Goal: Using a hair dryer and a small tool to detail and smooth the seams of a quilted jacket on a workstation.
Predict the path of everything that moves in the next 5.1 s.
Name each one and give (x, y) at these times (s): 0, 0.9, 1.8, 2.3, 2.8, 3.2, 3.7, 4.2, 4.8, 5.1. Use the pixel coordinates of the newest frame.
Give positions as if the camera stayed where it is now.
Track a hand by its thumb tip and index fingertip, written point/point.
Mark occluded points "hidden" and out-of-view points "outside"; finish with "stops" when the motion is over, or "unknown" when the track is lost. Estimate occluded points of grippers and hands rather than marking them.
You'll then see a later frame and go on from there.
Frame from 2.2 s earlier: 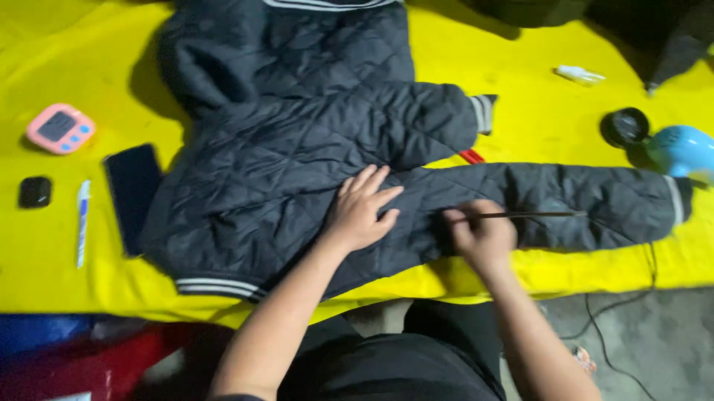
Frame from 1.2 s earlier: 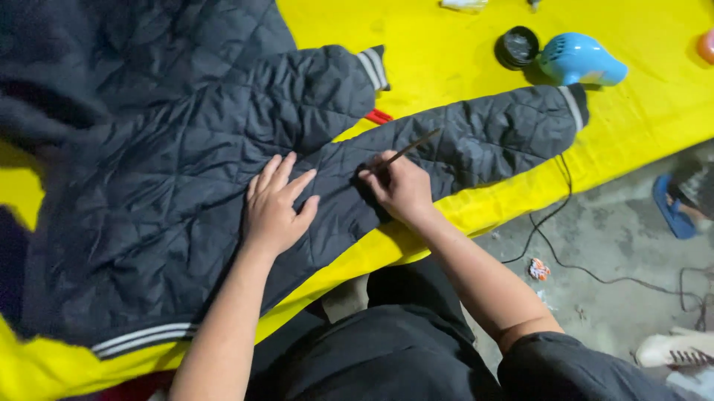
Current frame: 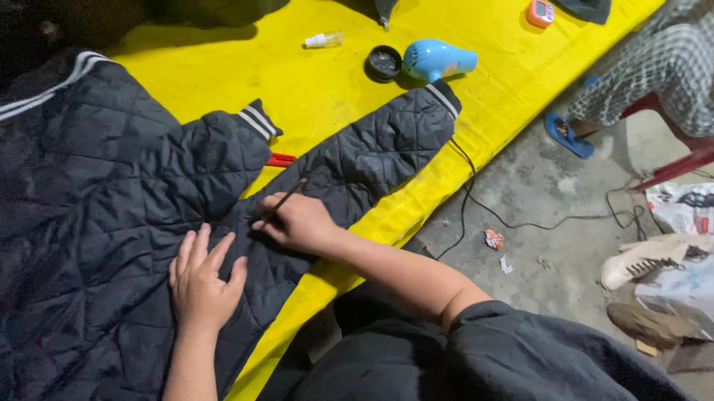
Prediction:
thin stick with cloth swab tip: (282, 202) (318, 158) (282, 228) (339, 180) (337, 205) (297, 238) (330, 213) (361, 169) (355, 178) (333, 210)
left hand: (241, 262)/(233, 236) (241, 258)/(232, 235) (239, 258)/(232, 235) (240, 257)/(232, 234) (242, 257)/(233, 233) (241, 257)/(232, 234) (255, 260)/(241, 236) (262, 265)/(242, 237) stops
right hand: (259, 222)/(262, 214) (276, 190)/(290, 182) (249, 250)/(258, 242) (303, 203)/(313, 197) (299, 231)/(309, 223) (259, 266)/(271, 256) (291, 239)/(300, 229) (320, 199)/(329, 194) (315, 202)/(323, 196) (299, 226)/(307, 216)

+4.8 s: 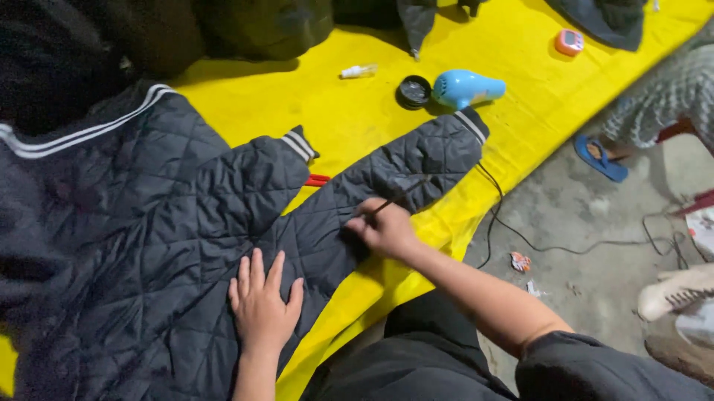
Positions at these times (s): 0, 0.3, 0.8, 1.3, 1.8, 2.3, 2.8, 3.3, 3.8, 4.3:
thin stick with cloth swab tip: (388, 203) (367, 232) (339, 239) (340, 219) (353, 182) (356, 178) (361, 219) (317, 152) (312, 150) (312, 150)
right hand: (350, 224)/(357, 219) (336, 246)/(343, 237) (313, 255)/(324, 248) (303, 242)/(307, 233) (319, 204)/(320, 199) (322, 201)/(328, 194) (325, 234)/(336, 226) (322, 199)/(332, 164) (473, 117)/(479, 109) (457, 128)/(466, 129)

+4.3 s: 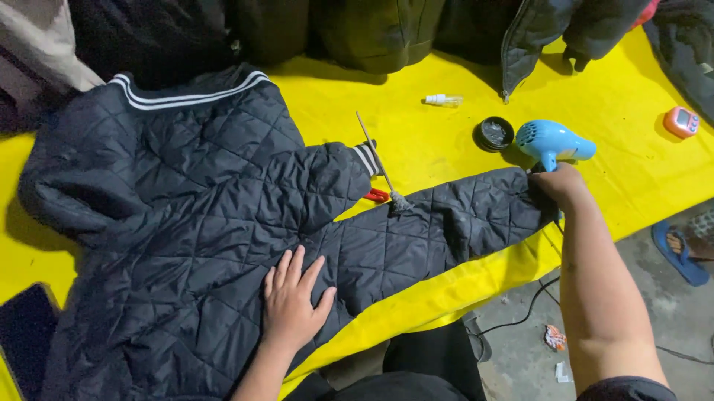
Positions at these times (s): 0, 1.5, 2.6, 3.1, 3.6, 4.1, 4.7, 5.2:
blue hair dryer: (552, 143) (454, 278) (421, 276) (418, 240) (449, 222) (447, 221) (388, 260) (407, 226)
left hand: (334, 290)/(322, 259) (354, 297)/(345, 251) (359, 279)/(345, 238) (337, 272)/(326, 237) (338, 272)/(328, 238) (337, 273)/(328, 240) stops
right hand: (532, 178)/(540, 181) (470, 334)/(476, 330) (434, 334)/(435, 310) (425, 303)/(428, 276) (448, 286)/(458, 257) (448, 286)/(457, 253) (415, 317)/(411, 287) (418, 290)/(424, 264)

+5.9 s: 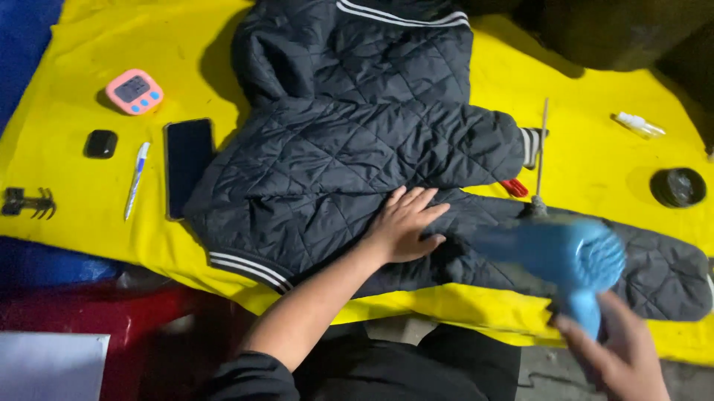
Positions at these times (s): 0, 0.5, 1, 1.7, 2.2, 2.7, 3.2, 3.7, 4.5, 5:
blue hair dryer: (560, 256) (605, 244) (573, 282) (646, 273) (605, 290) (553, 298) (572, 252) (574, 242) (606, 258) outside
left hand: (442, 239)/(447, 204) (444, 237)/(446, 205) (444, 237)/(444, 206) (442, 236)/(444, 206) (441, 236)/(443, 206) (443, 236)/(443, 205) (447, 236)/(446, 205) (441, 238)/(448, 205) (447, 241)/(449, 207) (506, 282)/(515, 236)
right hand: (555, 324)/(563, 309) (575, 311)/(594, 294) (575, 347)/(578, 328) (615, 340)/(640, 320) (603, 361)/(611, 337) (573, 359)/(570, 335) (566, 322)/(574, 294) (553, 308)/(571, 290) (592, 326)/(608, 299) (666, 346)/(699, 338)

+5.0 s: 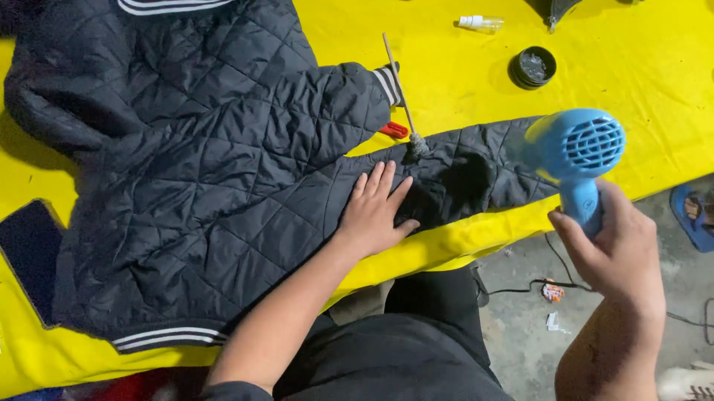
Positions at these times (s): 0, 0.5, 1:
blue hair dryer: (572, 149) (480, 186) (450, 209)
left hand: (420, 224)/(412, 177) (357, 216)/(344, 175) (346, 216)/(340, 177)
right hand: (551, 222)/(574, 202) (496, 246)/(502, 226) (476, 258)/(473, 242)

